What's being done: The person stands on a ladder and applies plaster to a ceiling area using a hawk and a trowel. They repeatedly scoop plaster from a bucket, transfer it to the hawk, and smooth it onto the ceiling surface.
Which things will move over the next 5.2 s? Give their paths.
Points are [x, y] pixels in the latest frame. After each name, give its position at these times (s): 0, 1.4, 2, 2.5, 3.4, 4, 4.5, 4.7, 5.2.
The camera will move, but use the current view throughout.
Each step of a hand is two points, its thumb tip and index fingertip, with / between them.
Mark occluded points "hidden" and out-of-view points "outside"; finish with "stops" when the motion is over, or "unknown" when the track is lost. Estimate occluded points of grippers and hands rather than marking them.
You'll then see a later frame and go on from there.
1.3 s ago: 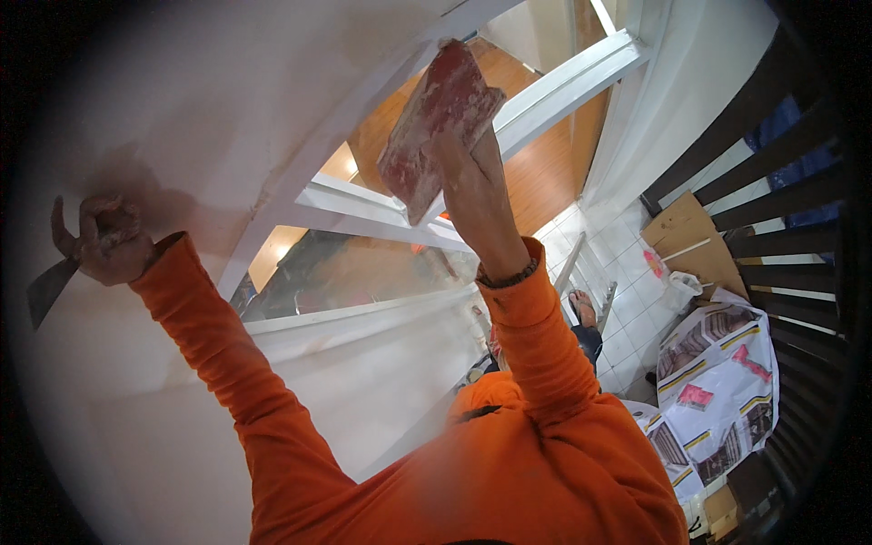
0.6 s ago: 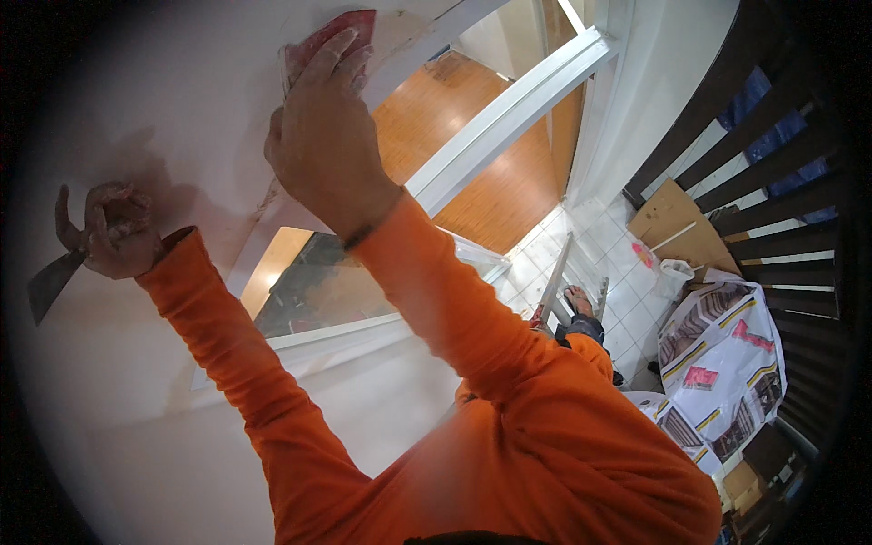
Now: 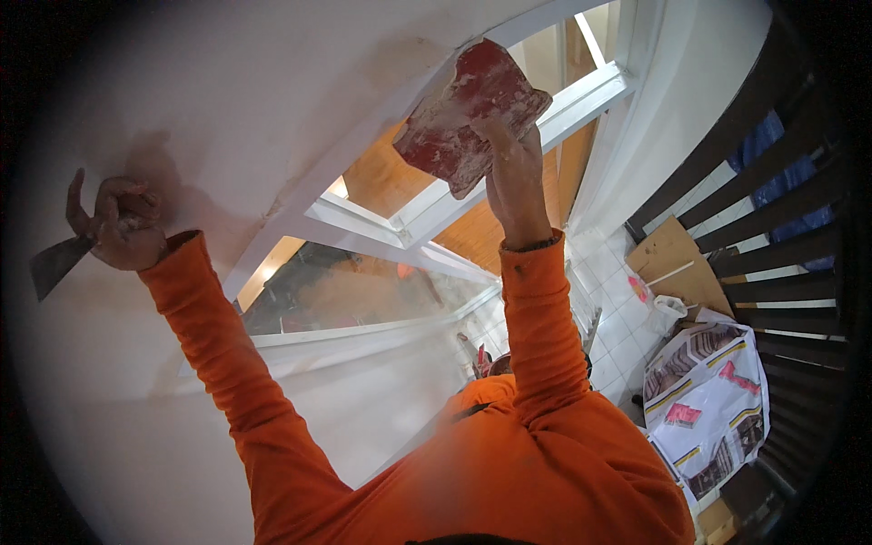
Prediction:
red plastic plaster spreader: [470, 112] [477, 60] [320, 158] [327, 156] [480, 97] [426, 134] [444, 115] [403, 153] [420, 136]
metal putty knife: [63, 260] [71, 267] [72, 266] [74, 253] [59, 254] [54, 255] [54, 257] [47, 264] [46, 269]
left hand: [117, 191]/[98, 167] [113, 199]/[120, 165] [117, 205]/[121, 169] [122, 198]/[103, 162] [118, 180]/[130, 191] [105, 187]/[126, 197] [113, 185]/[117, 191] [112, 191]/[117, 197] [108, 203]/[114, 197]
right hand: [488, 114]/[482, 96] [450, 74]/[477, 7] [363, 190]/[324, 125] [371, 186]/[348, 125] [473, 128]/[487, 70] [422, 164]/[420, 110] [443, 143]/[449, 93] [391, 188]/[390, 131] [411, 168]/[420, 115]

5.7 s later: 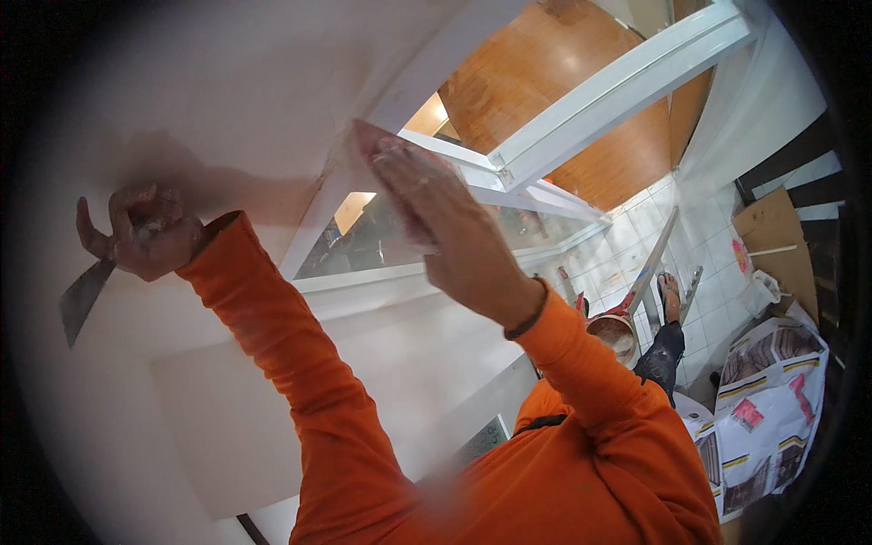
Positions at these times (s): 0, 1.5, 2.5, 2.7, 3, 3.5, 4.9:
red plastic plaster spreader: [395, 180] [622, 255] [592, 248] [595, 257] [601, 263] [568, 261] [605, 257]
metal putty knife: [86, 293] [446, 332] [448, 326] [478, 301] [472, 304] [467, 308] [456, 295]
left hand: [142, 181]/[151, 183] [423, 378]/[439, 344] [426, 368]/[453, 354] [450, 347]/[463, 292] [450, 348]/[473, 317] [447, 353]/[472, 324] [446, 345]/[470, 299]
right hand: [428, 215]/[393, 156] [669, 343]/[715, 239] [617, 310]/[641, 233] [618, 329]/[673, 239] [611, 323]/[660, 256] [595, 312]/[613, 259] [641, 286]/[635, 215]

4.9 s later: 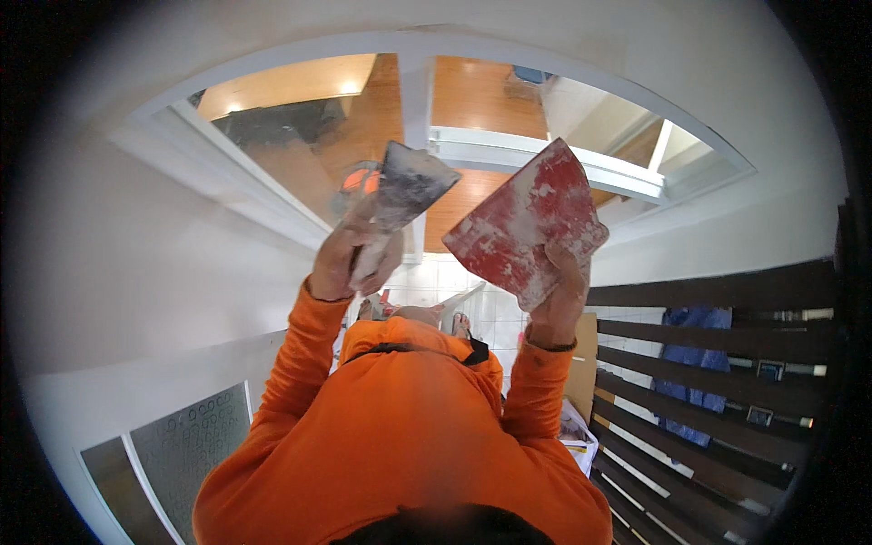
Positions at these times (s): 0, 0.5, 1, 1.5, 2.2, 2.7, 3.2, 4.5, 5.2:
red plastic plaster spreader: [529, 226] [517, 242] [539, 262] [527, 291] [534, 302] [538, 303] [549, 321] [541, 318] [514, 324]
metal putty knife: [406, 188] [451, 241] [408, 248] [403, 335] [403, 344] [405, 339] hidden [403, 347] [442, 340]
left hand: [370, 226]/[405, 202] [403, 263]/[425, 228] [389, 265]/[394, 260] [400, 348]/[394, 340] [404, 362]/[405, 351] [409, 366]/[407, 354] [416, 352]/[415, 347] [394, 341]/[391, 347] [416, 340]/[432, 332]
right hand: [552, 251]/[559, 213] [535, 270]/[539, 222] [556, 283]/[563, 247] [543, 299]/[545, 286] [545, 308]/[549, 300] [549, 310]/[550, 303] [558, 329]/[563, 322] [553, 326]/[552, 321] [528, 325]/[521, 311]

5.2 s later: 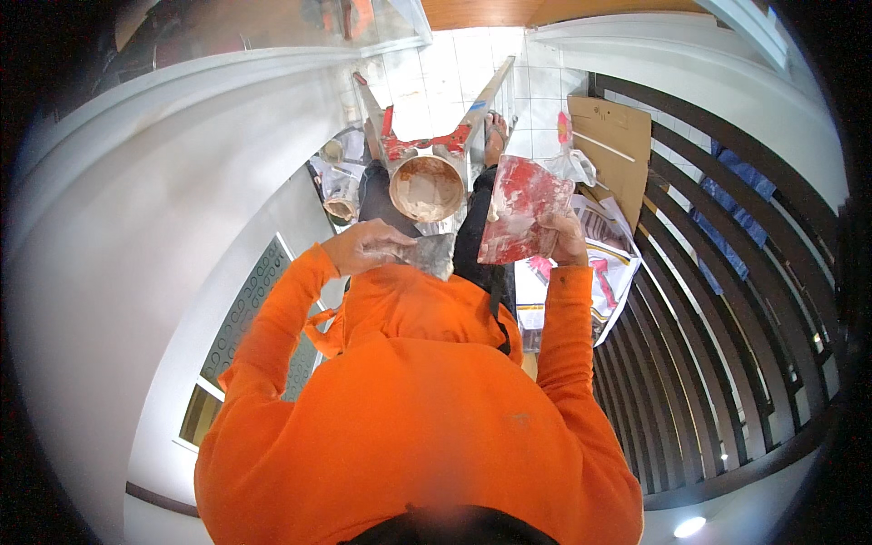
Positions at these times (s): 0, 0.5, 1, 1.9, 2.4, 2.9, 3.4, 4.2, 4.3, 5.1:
red plastic plaster spreader: [525, 211] [519, 210] [527, 212] [651, 93] hidden hidden hidden hidden hidden hidden
metal putty knife: [426, 253] [475, 238] [456, 213] [68, 248] hidden hidden hidden hidden hidden hidden
left hand: [393, 263]/[411, 244] [431, 238]/[455, 227] [409, 214]/[430, 204] [121, 223]/[106, 123] unknown
right hand: [544, 220]/[536, 188] [535, 224]/[522, 186] [549, 224]/[539, 159] [687, 167]/[682, 94] unknown

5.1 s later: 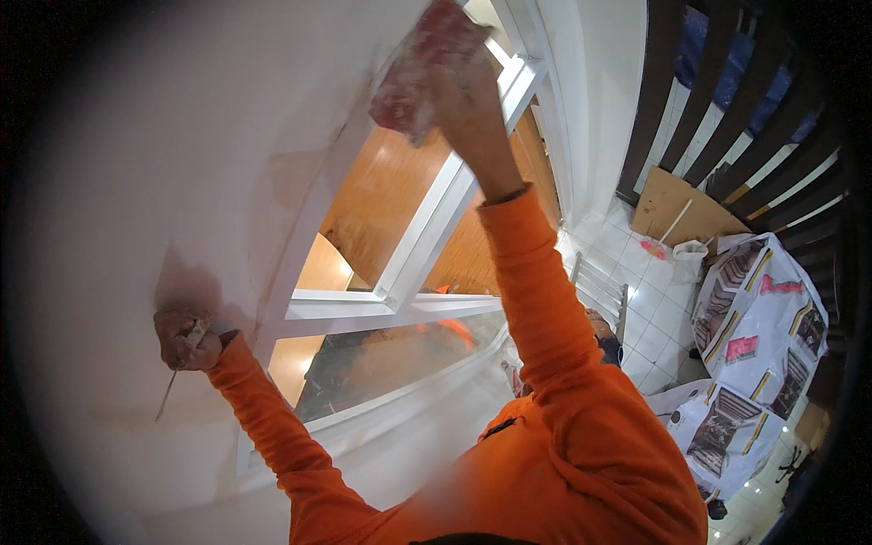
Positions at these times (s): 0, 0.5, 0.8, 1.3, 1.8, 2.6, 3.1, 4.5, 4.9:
red plastic plaster spreader: [425, 71] [418, 91] [328, 66] [454, 104] [419, 86] [359, 165] [405, 115] [373, 122] [358, 172]
metal putty knife: [168, 391] [170, 397] [174, 395] [167, 403] [165, 411] [164, 416] [166, 408] [162, 406] [161, 401]
left hand: [187, 267]/[185, 256] [184, 269]/[180, 259] [191, 269]/[184, 258] [185, 273]/[176, 260] [183, 281]/[171, 268] [183, 283]/[167, 267] [186, 271]/[169, 253] stops
right hand: [416, 72]/[414, 56] [426, 64]/[419, 68] [306, 114]/[333, 65] [458, 100]/[455, 82] [434, 111]/[422, 74] [382, 204]/[372, 164] [409, 93]/[402, 89] [385, 164]/[379, 124] [382, 201]/[371, 165]

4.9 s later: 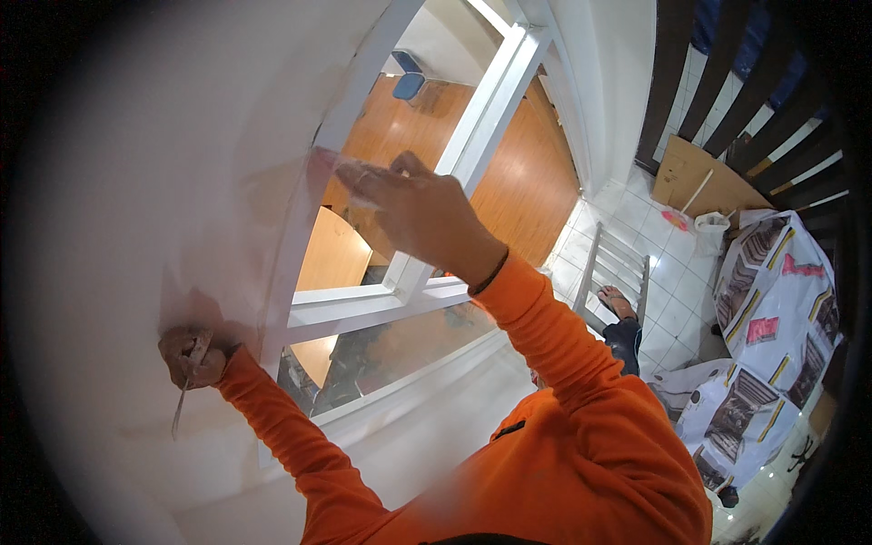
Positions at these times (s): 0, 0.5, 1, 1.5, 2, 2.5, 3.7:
red plastic plaster spreader: [341, 174] [367, 114] [289, 90] [385, 65] [375, 198] [572, 281] [594, 334]
metal putty knife: [180, 406] [184, 403] [184, 404] [182, 395] [181, 385] [410, 370] [567, 391]
left hand: [196, 283]/[178, 264] [196, 275]/[180, 255] [195, 279]/[181, 260] [198, 269]/[190, 255] [202, 286]/[205, 287] [422, 359]/[428, 365] [568, 403]/[566, 399]
right hand: [370, 202]/[354, 165] [365, 90]/[367, 74] [288, 142]/[298, 86] [399, 104]/[385, 59] [393, 229]/[381, 188] [591, 272]/[587, 265] [598, 331]/[595, 324]

